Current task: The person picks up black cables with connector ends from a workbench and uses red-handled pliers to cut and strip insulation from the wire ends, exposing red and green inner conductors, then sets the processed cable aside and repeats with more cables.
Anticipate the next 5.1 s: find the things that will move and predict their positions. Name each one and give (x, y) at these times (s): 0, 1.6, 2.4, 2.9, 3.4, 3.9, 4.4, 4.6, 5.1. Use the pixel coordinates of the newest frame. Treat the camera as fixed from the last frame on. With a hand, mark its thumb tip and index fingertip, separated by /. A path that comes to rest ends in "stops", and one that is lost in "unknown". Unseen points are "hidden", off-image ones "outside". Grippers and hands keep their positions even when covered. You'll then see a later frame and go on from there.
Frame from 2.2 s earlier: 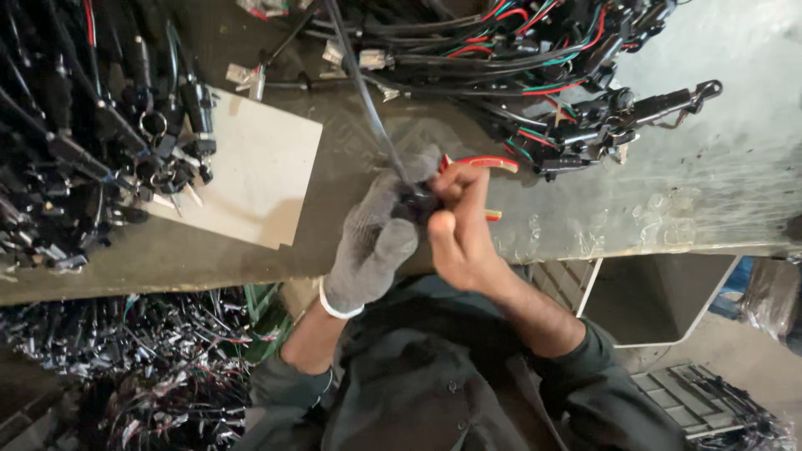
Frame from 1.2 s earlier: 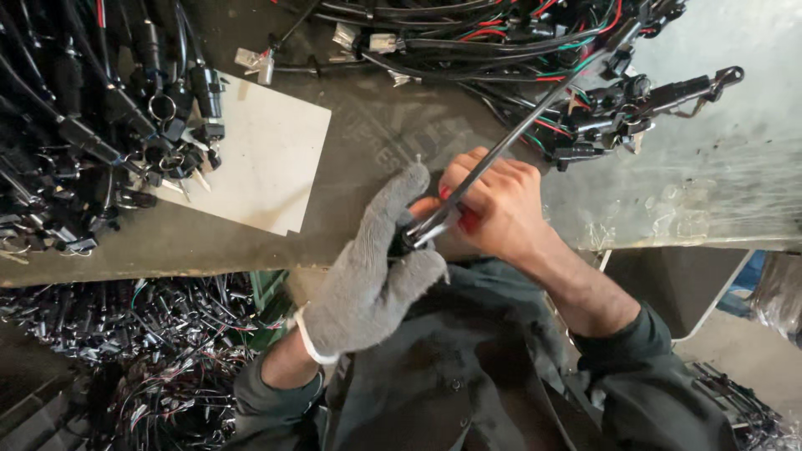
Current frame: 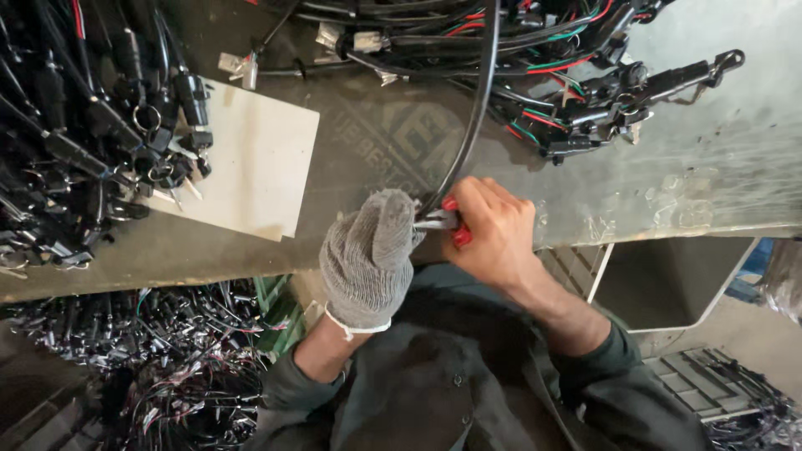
red-handled pliers: (451, 222) (450, 163) stops
black cable with switch and connector: hidden hidden (385, 246) (518, 269) (408, 234) (332, 209) (280, 228) (281, 253) (282, 208)
left hand: (407, 222)/(394, 198) (399, 203)/(385, 161) (406, 227)/(421, 180) (506, 271)/(511, 260) (433, 237)/(438, 232) (404, 214)/(387, 187) (418, 239)/(405, 210) (424, 242)/(406, 219) (419, 236)/(410, 215)

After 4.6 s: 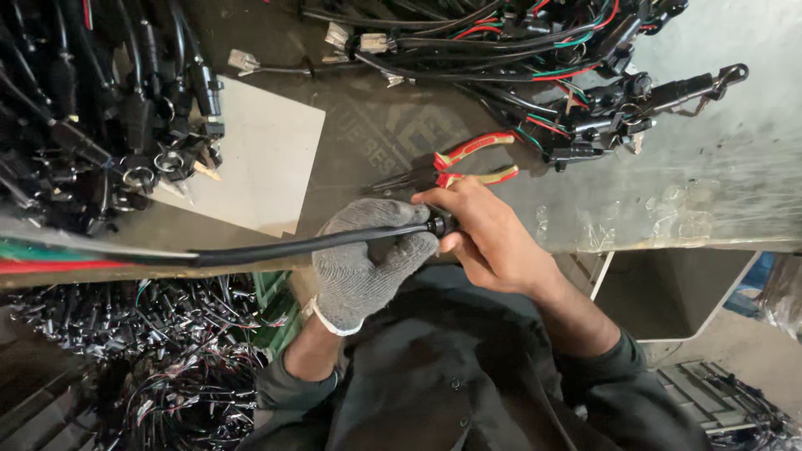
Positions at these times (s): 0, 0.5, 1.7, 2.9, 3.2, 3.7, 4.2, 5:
red-handled pliers: (449, 167) (449, 167) (449, 167) (515, 182) (444, 208) (446, 218) (457, 227) (453, 237)
black cable with switch and connector: (282, 249) (284, 205) (391, 112) (531, 109) (535, 154) (471, 124) (506, 129) (520, 234)
left hand: (424, 244)/(407, 220) (420, 238)/(412, 217) (428, 242)/(436, 200) (404, 213)/(421, 185) (390, 232)/(394, 187) (430, 261)/(393, 187) (412, 236)/(398, 194) (436, 307)/(446, 224)
right hand: (436, 242)/(425, 199) (427, 242)/(423, 199) (434, 231)/(426, 229) (463, 194)/(468, 170) (413, 205)/(443, 183) (430, 219)/(427, 196) (444, 220)/(454, 197) (393, 237)/(430, 221)

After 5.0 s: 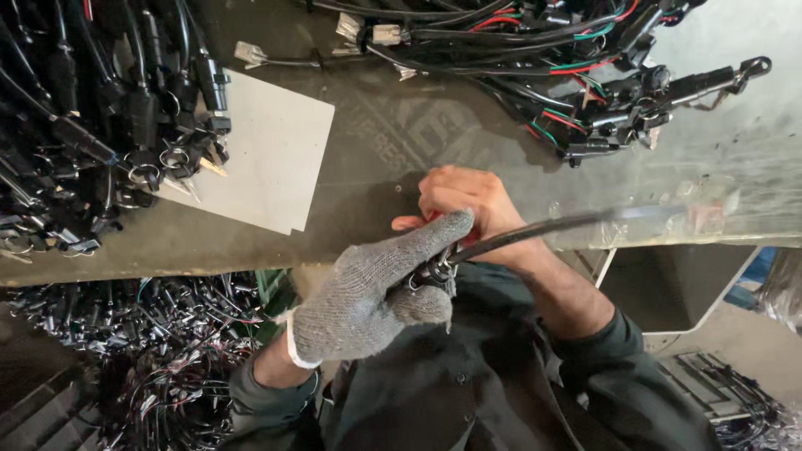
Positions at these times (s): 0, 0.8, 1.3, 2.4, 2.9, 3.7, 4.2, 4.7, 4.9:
red-handled pliers: (464, 233) (466, 165) stops
black cable with switch and connector: hidden hidden hidden (382, 239) (565, 327) (320, 176) (316, 225) (333, 205) (340, 227)
left hand: (447, 304)/(457, 220) (144, 149)/(11, 101) (465, 192)/(456, 125) (376, 259)/(397, 243) (522, 337)/(535, 316) (402, 196)/(399, 171) (433, 233)/(419, 211) (408, 223)/(418, 179) (404, 232)/(397, 180)
right hand: (401, 233)/(438, 217) (482, 94)/(507, 39) outside (405, 261)/(410, 248) outside/(741, 336) (446, 218)/(457, 181) (467, 225)/(447, 185) (444, 226)/(464, 212) (457, 218)/(474, 209)

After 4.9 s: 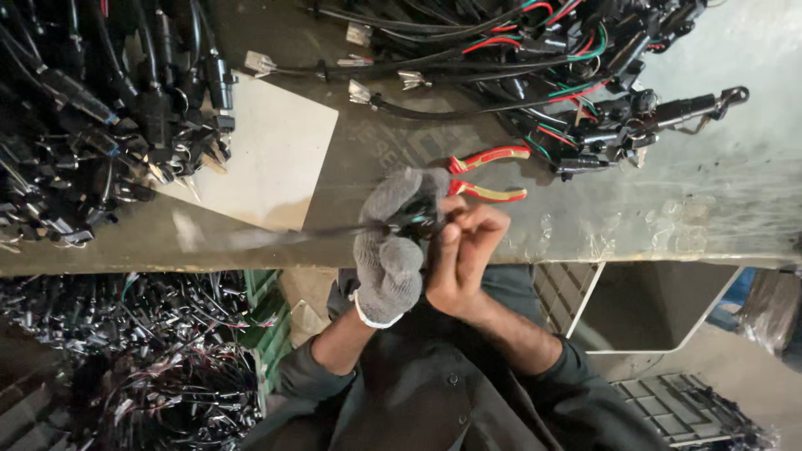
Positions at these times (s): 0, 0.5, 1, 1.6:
red-handled pliers: (464, 175) (464, 175) (504, 222) (501, 197)
black cable with switch and connector: (336, 232) (306, 210) (336, 211) (347, 213)
left hand: (399, 238)/(394, 188) (349, 222)/(404, 201) (419, 211)/(435, 196) (442, 231)/(444, 223)
right hand: (451, 228)/(468, 219) (449, 214)/(474, 159) (512, 207)/(507, 186) (486, 168)/(541, 172)

